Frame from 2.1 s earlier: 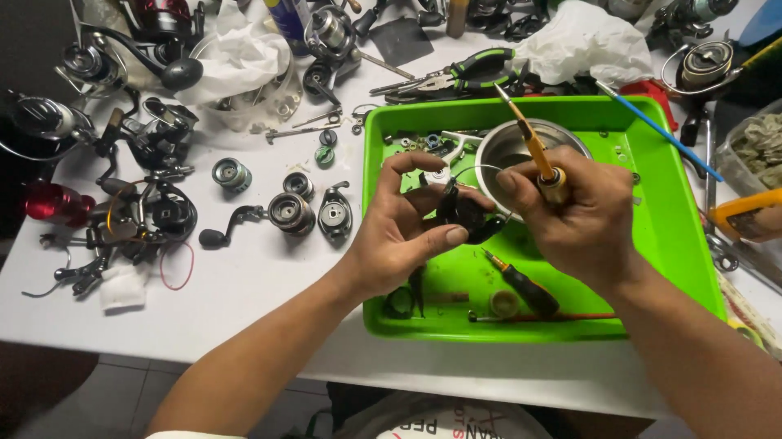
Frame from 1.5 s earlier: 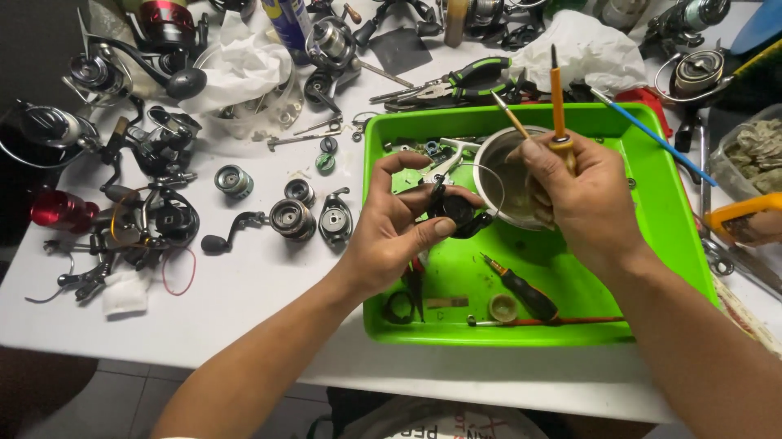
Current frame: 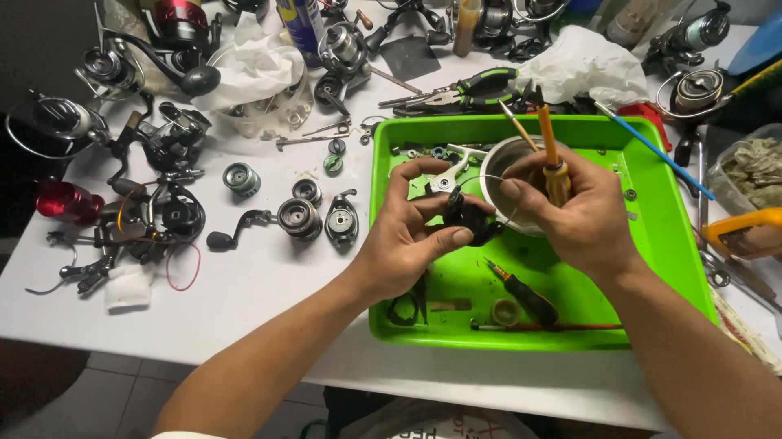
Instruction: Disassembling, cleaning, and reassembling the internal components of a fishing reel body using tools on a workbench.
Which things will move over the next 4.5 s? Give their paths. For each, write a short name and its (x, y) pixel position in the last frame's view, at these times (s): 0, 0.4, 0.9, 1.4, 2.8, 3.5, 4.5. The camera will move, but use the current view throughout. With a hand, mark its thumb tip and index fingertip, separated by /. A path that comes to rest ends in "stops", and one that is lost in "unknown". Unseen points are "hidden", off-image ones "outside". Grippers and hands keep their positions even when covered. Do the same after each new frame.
black reel rotor with wire bail: (468, 217) (461, 211) (457, 224) (470, 240) (443, 225) (438, 219) (387, 179)
orange and yellow screwdriver: (553, 165) (563, 191) (546, 204) (533, 230) (501, 223) (502, 221) (486, 214)
left hand: (467, 236)/(449, 173) (458, 226)/(437, 170) (462, 244)/(443, 189) (453, 252)/(461, 232) (455, 249)/(447, 164) (460, 242)/(448, 175) (411, 198)/(383, 133)
right hand: (505, 187)/(512, 179) (511, 221)/(513, 195) (486, 232)/(504, 205) (489, 224)/(493, 210) (475, 254)/(467, 231) (476, 245)/(475, 237) (498, 226)/(496, 211)

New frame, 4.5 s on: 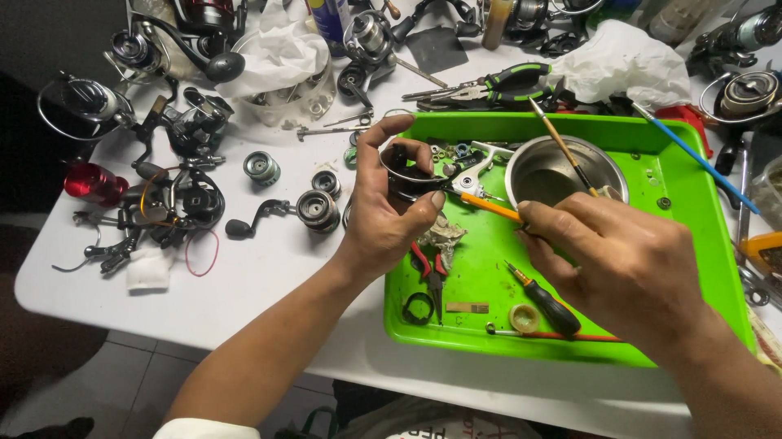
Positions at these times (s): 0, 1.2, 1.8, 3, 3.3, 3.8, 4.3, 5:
black reel rotor with wire bail: (412, 174) (422, 179) (472, 207) (483, 191) (439, 153) (441, 156) (439, 168) (430, 165)
orange and yellow screwdriver: (513, 216) (524, 228) (521, 248) (587, 181) (555, 209) (551, 213) (545, 217) (511, 196)
left hand: (436, 195)/(410, 127) (450, 202)/(426, 121) (492, 243)/(473, 156) (477, 215)/(476, 170) (422, 170)/(430, 131) (427, 178)/(431, 135) (438, 188)/(440, 149) (433, 183)/(434, 149)
right hand: (524, 229)/(524, 214) (526, 241)/(518, 240) (508, 249)/(508, 238) (561, 201)/(569, 169) (555, 229)/(555, 209) (547, 233)/(548, 218) (554, 244)/(536, 210) (555, 204)/(518, 182)

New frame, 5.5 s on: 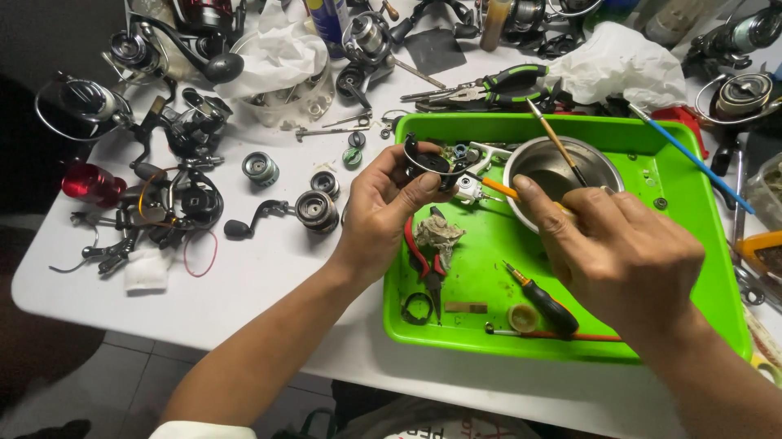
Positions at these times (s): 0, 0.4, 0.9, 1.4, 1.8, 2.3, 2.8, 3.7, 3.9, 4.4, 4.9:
black reel rotor with wire bail: (430, 166) (430, 169) (432, 158) (496, 218) (486, 208) (492, 216) stops
orange and yellow screwdriver: (513, 194) (507, 191) (556, 212) (585, 189) (567, 219) (582, 206) (570, 218) (580, 195) (574, 205) (571, 200) (574, 195)
left hand: (434, 179)/(436, 151) (435, 173)/(436, 161) (445, 178)/(429, 147) (494, 247)/(484, 189) (490, 236)/(471, 193) (490, 247)/(479, 197) (490, 247)/(478, 200) (494, 245)/(480, 178) (492, 243)/(477, 177) stops
right hand: (538, 194)/(517, 179) (560, 187)/(510, 180) (536, 211)/(538, 188) (550, 207)/(545, 196) (515, 259)/(534, 198) (547, 222)/(538, 208) (527, 235)/(542, 210) (542, 211)/(546, 203) (529, 232)/(536, 205) (535, 215)/(535, 207) (540, 210)/(540, 203)

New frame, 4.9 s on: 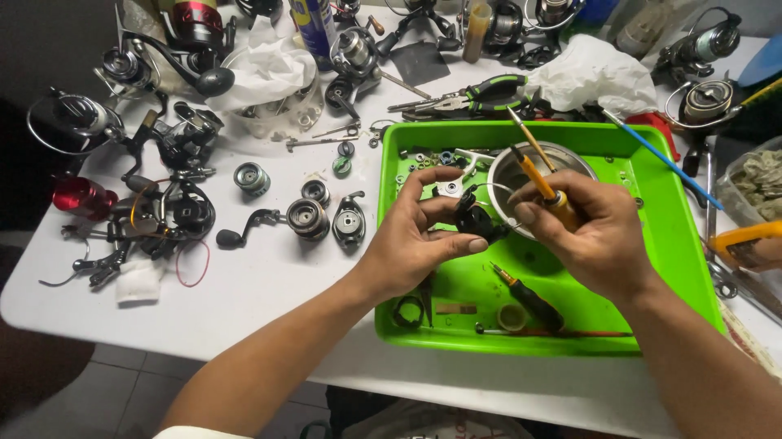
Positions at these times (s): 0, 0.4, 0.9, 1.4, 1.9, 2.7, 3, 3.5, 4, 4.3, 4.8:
orange and yellow screwdriver: (551, 198) (554, 196) (541, 215) (536, 220) (534, 209) (522, 233) (554, 203) (535, 225) (551, 212) (542, 219) (552, 209)
right hand: (520, 213)/(520, 206) (520, 205)/(525, 204) (501, 235)/(510, 216) (499, 240)/(508, 214) (501, 233)/(511, 209) (484, 260)/(504, 222) (519, 211)/(525, 200) (491, 242)/(514, 212) (508, 231)/(518, 210) (507, 231)/(521, 216) (520, 225)/(531, 204)

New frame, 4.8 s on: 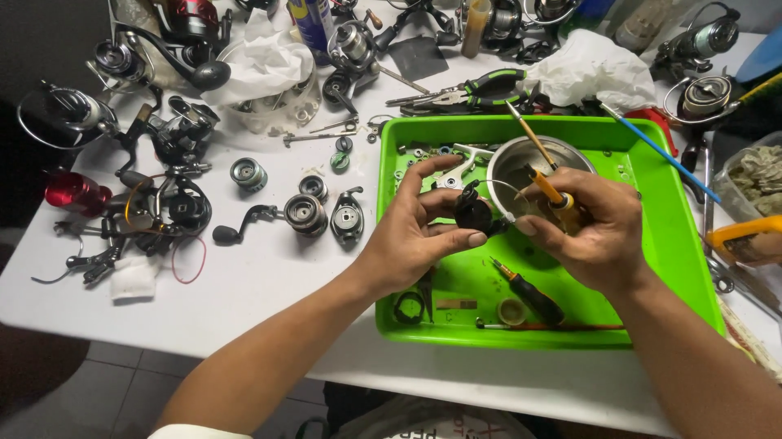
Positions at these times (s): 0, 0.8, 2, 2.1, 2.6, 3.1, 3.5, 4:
black reel rotor with wire bail: (477, 211) (471, 209) (431, 172) (429, 167) (396, 145) (397, 149) (422, 171) (422, 167)
orange and yellow screwdriver: (558, 200) (560, 203) (620, 220) (603, 217) stops
crumpled dirty rag: hidden hidden (423, 234) (423, 234) (449, 224) hidden hidden hidden
left hand: (478, 239)/(460, 161) (474, 235)/(454, 161) (433, 183)/(420, 139) (427, 176)/(415, 138) (387, 153)/(378, 115) (414, 173)/(380, 114) (438, 197)/(412, 132) (435, 194)/(409, 130)
right hand: (519, 220)/(531, 200) (521, 220)/(521, 201) (617, 216)/(635, 189) (548, 242)/(558, 206) (466, 244)/(475, 227) (528, 293)/(530, 267) (493, 325)/(481, 314) (486, 317)/(462, 306)

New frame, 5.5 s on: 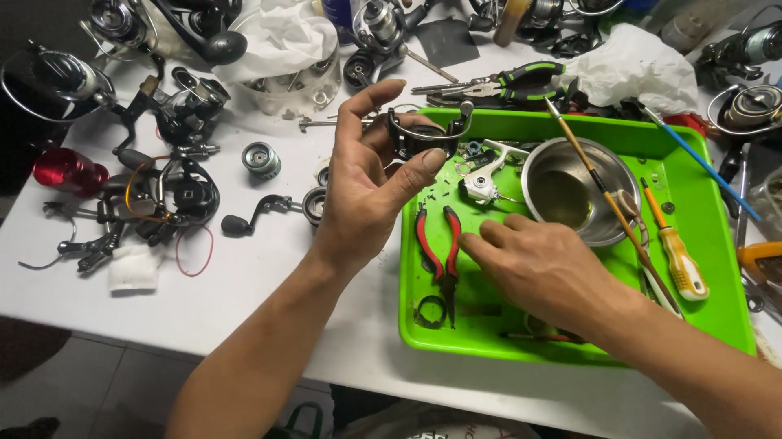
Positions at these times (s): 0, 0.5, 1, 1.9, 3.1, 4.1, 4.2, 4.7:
black reel rotor with wire bail: (424, 134) (414, 129) (447, 144) (459, 167) (495, 221) (495, 262) (479, 215) (531, 249)
red-handled pliers: (444, 270) (473, 258) (739, 253) (684, 260) (677, 275) hidden hidden hidden
left hand: (436, 158)/(399, 90) (425, 153)/(386, 86) (452, 164)/(424, 108) (481, 187)/(448, 129) (512, 260)/(511, 174) (500, 299)/(531, 216) (498, 256)/(504, 163) (531, 282)/(538, 193)
right hand: (497, 256)/(472, 244) (514, 255)/(492, 241) (732, 245)/(742, 255) (670, 243)/(699, 271) (672, 219)/(666, 212) (543, 119)/(520, 90) (516, 152)/(477, 115) (608, 259)/(599, 203)

